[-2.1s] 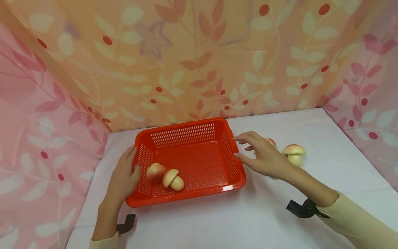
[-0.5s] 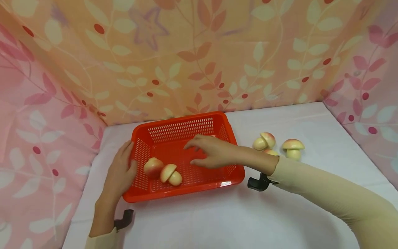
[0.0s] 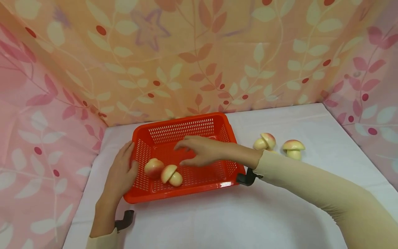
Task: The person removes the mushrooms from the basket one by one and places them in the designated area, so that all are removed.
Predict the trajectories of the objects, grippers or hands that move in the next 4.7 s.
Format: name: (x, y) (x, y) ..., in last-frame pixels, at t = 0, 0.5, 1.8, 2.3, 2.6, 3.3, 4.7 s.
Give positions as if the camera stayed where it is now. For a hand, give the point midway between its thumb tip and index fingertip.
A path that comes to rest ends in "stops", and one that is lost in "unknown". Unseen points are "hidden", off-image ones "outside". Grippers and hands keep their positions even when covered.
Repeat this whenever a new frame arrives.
red and cream toy mushroom: (172, 176) (172, 176) (171, 175) (172, 173) (172, 173) (176, 171) (196, 157)
right hand: (177, 160) (166, 165) (166, 176) (168, 174) (167, 176) (174, 171) (194, 157)

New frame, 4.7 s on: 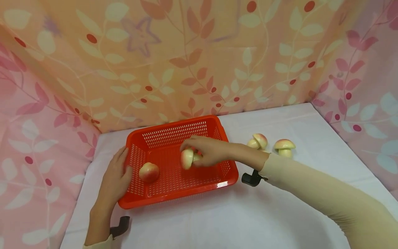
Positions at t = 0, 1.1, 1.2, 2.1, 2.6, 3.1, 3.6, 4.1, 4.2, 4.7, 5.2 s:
red and cream toy mushroom: (189, 159) (193, 159) (195, 157) (224, 148) (233, 145) (238, 145) (242, 145) (250, 146) (253, 146) (259, 147) (266, 150)
right hand: (187, 159) (191, 159) (193, 158) (224, 148) (233, 146) (238, 145) (243, 145) (252, 146) (253, 146) (259, 147) (267, 150)

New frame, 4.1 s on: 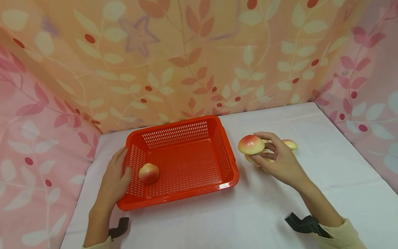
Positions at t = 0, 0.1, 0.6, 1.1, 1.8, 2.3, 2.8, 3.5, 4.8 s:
red and cream toy mushroom: (251, 147) (254, 147) (260, 148) (268, 151) (276, 154) (282, 156) (285, 160) (284, 164) (283, 164)
right hand: (252, 147) (254, 147) (260, 148) (268, 151) (278, 155) (284, 158) (287, 161) stops

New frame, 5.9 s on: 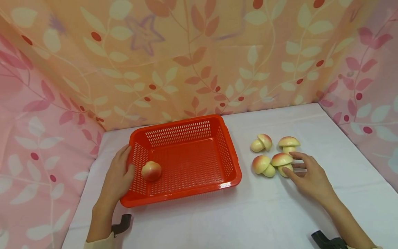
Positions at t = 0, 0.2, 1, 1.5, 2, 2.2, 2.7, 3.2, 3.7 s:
right hand: (287, 162) (288, 162) (279, 155) (256, 149) (232, 147) (227, 147) (213, 149) (196, 148) (180, 147)

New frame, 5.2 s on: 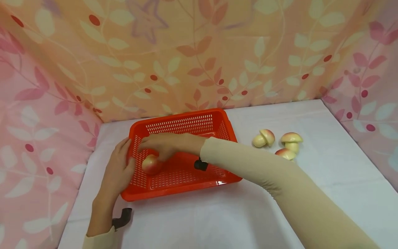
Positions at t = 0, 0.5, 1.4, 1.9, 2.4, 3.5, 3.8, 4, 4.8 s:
red and cream toy mushroom: (152, 165) (151, 165) (152, 168) (150, 167) (153, 165) (168, 155) (176, 155) (183, 153) (189, 154)
right hand: (145, 158) (147, 165) (153, 169) (147, 169) (150, 167) (165, 159) (173, 157) (179, 156) (185, 157)

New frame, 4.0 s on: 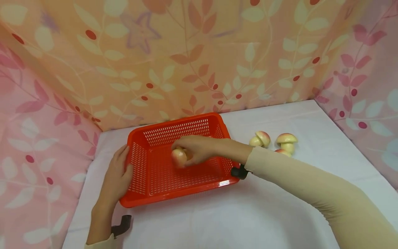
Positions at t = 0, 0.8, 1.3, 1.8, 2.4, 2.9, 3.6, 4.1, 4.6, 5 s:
red and cream toy mushroom: (180, 157) (185, 157) (186, 154) (193, 148) (198, 144) (200, 141) (209, 137) (220, 135) (228, 136) (237, 136)
right hand: (176, 160) (182, 161) (184, 158) (191, 151) (195, 146) (199, 142) (210, 138) (221, 135) (228, 136) (238, 135)

